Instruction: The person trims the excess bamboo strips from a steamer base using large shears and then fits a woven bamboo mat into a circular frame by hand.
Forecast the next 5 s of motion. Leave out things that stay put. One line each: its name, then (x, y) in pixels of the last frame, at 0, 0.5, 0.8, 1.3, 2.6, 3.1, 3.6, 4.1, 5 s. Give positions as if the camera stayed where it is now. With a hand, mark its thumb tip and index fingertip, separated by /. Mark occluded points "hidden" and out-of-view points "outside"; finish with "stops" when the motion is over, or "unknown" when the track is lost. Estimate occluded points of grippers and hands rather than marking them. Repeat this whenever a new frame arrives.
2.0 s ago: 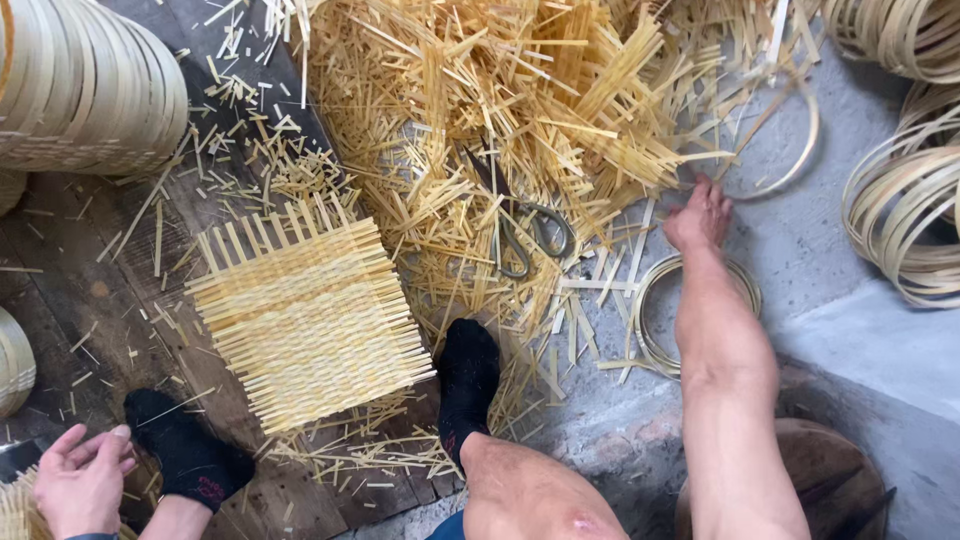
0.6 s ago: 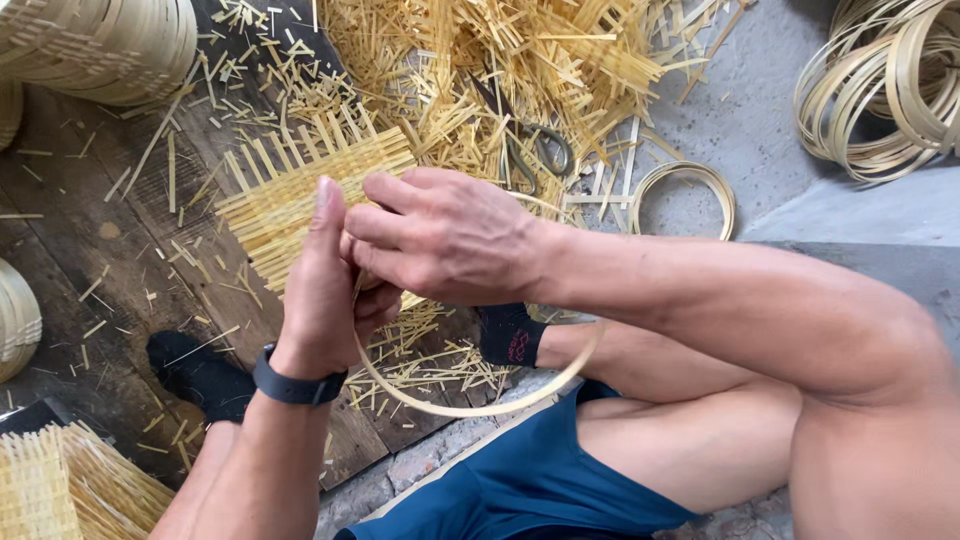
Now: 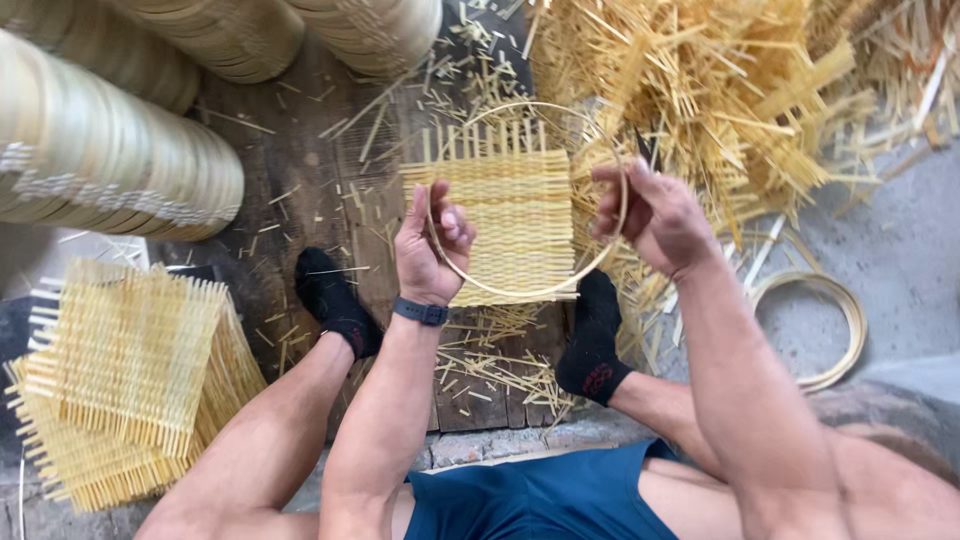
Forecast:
thin bamboo hoop: (526, 198) (519, 246) (495, 212) (483, 237) (480, 239) (478, 238) (478, 226) (476, 226) (469, 223)
woven bamboo mat: (492, 219) (492, 219) (492, 219) (492, 219) (492, 219) (492, 219) (492, 219) (469, 209) (465, 219)
left hand: (412, 187)/(445, 186) (441, 178)/(439, 206) (409, 188)/(422, 202) (420, 238)/(415, 228) (422, 241)/(419, 243) (420, 242)/(399, 233) (419, 234)/(411, 231) (429, 218)/(419, 204) (464, 159)/(464, 166)
right hand: (640, 158)/(600, 174) (596, 184)/(599, 229) (578, 194)/(568, 207) (540, 223)/(545, 217) (539, 226)/(543, 228) (538, 223)/(553, 209) (536, 212)/(543, 206) (492, 237)/(500, 200) (476, 162)/(475, 159)

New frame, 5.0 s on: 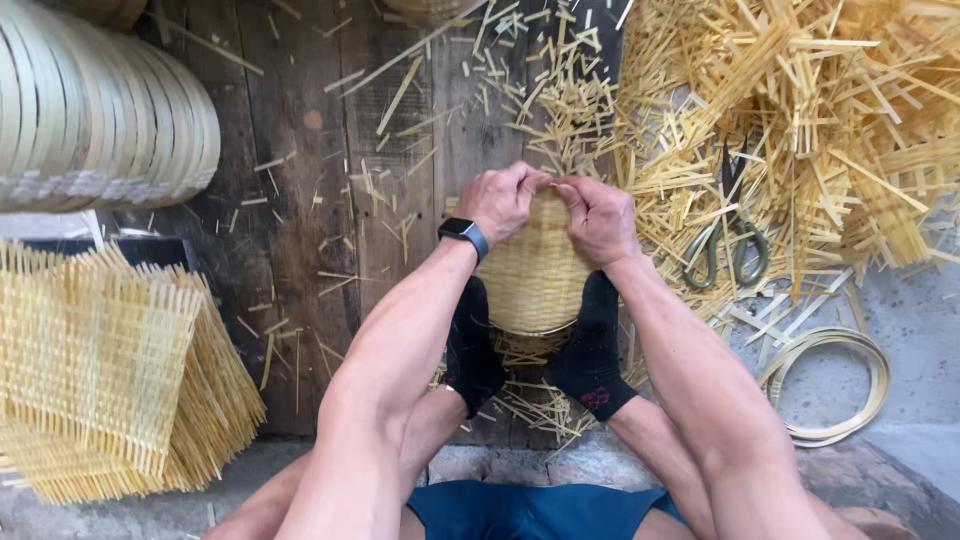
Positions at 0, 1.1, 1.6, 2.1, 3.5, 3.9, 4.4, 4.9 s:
thin bamboo hoop: (534, 258) (522, 260) (522, 237) (522, 206) (523, 259) (503, 262) (528, 264) (542, 256)
woven bamboo mat: (534, 262) (531, 282) (543, 260) (560, 231) (536, 272) (506, 272) (538, 276) (566, 269)
large metal shears: (729, 219) (729, 219) (729, 219) (729, 219) (765, 342) (595, 303) (633, 310) (649, 271)
round wooden mold with handle: hidden hidden hidden (518, 203) (526, 259) (506, 262) (534, 261) (549, 254)
left hand: (545, 175)/(539, 176) (508, 167)/(489, 196) unknown
right hand: (560, 183)/(558, 175) (785, 282)/(799, 292) (781, 506)/(772, 504) (636, 368)/(638, 360) (653, 334)/(654, 331) (573, 308)/(587, 317) (612, 310)/(650, 299) (633, 272)/(653, 260)

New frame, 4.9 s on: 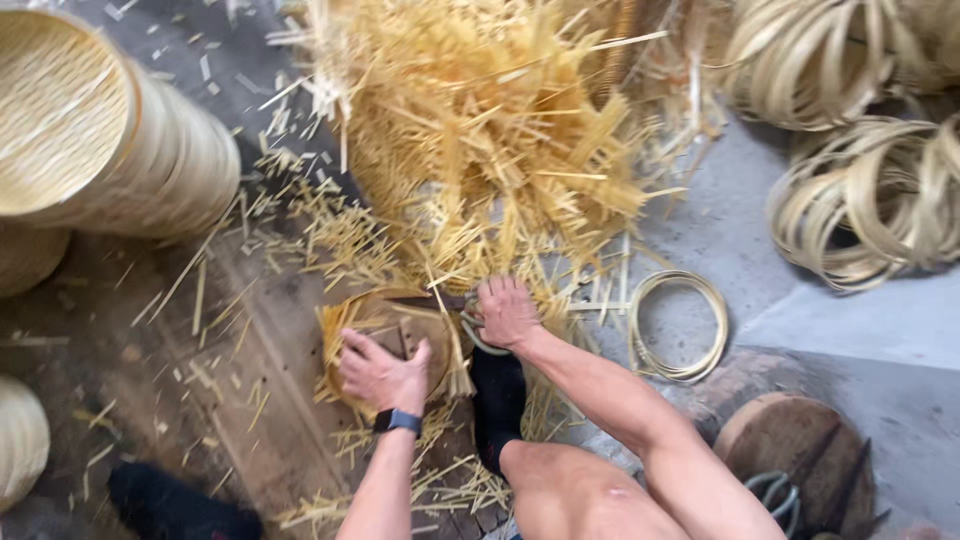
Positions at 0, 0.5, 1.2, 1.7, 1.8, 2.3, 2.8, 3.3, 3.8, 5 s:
thin bamboo hoop: (393, 349) (385, 365) (395, 378) (394, 374) (397, 370) (399, 373) (385, 377) (379, 380) (379, 378) (382, 390)
woven bamboo mat: (390, 349) (381, 362) (391, 376) (394, 374) (397, 370) (398, 373) (385, 377) (379, 380) (379, 378) (382, 390)
large metal shears: (462, 310) (476, 314) (457, 312) (481, 311) (482, 307) (449, 312) (462, 315) (452, 314) (452, 311) (449, 319)
round wooden mold with handle: (398, 345) (389, 361) (400, 377) (395, 373) (399, 370) (403, 373) (386, 376) (379, 380) (380, 380) (382, 390)
left hand: (425, 347)/(340, 330) (418, 370)/(363, 315) (429, 407)/(415, 334) (417, 390)/(370, 340) (419, 392)/(380, 336) (407, 406)/(410, 339) (422, 391)/(400, 343) (424, 410)/(424, 359) (418, 393)/(375, 344) (395, 433)/(415, 374)
right hand: (484, 316)/(491, 298) (487, 307)/(495, 300) (479, 310)/(491, 295) (492, 303)/(497, 293) (496, 302)/(493, 285) (483, 296)/(490, 292) (481, 308)/(495, 304) (474, 310)/(485, 297) stops

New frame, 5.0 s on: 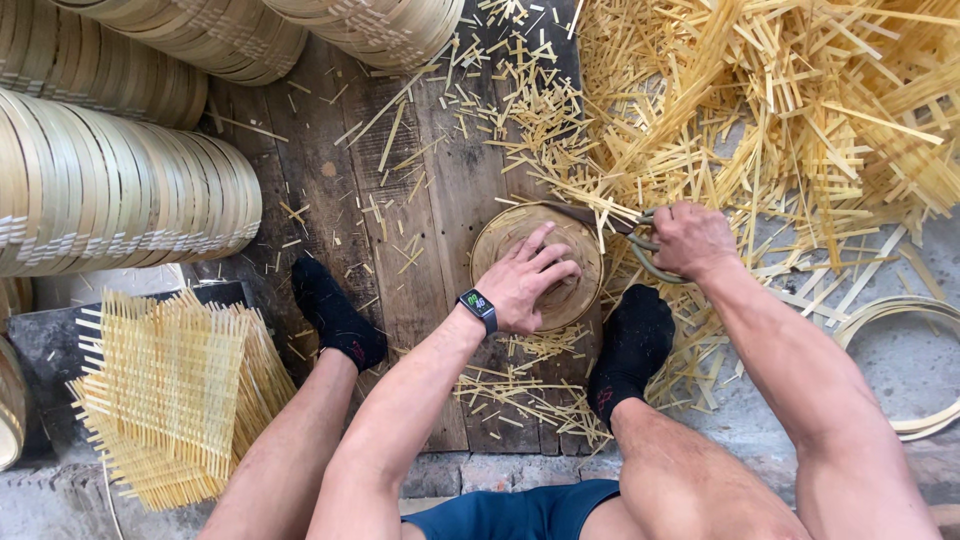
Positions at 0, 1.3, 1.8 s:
large metal shears: (624, 229) (718, 199) (718, 199)
left hand: (532, 312)/(575, 269) (550, 214)/(540, 206) (477, 261)/(471, 257)
right hand: (655, 233)/(670, 226) (601, 256)/(610, 258) (613, 260)/(612, 262)

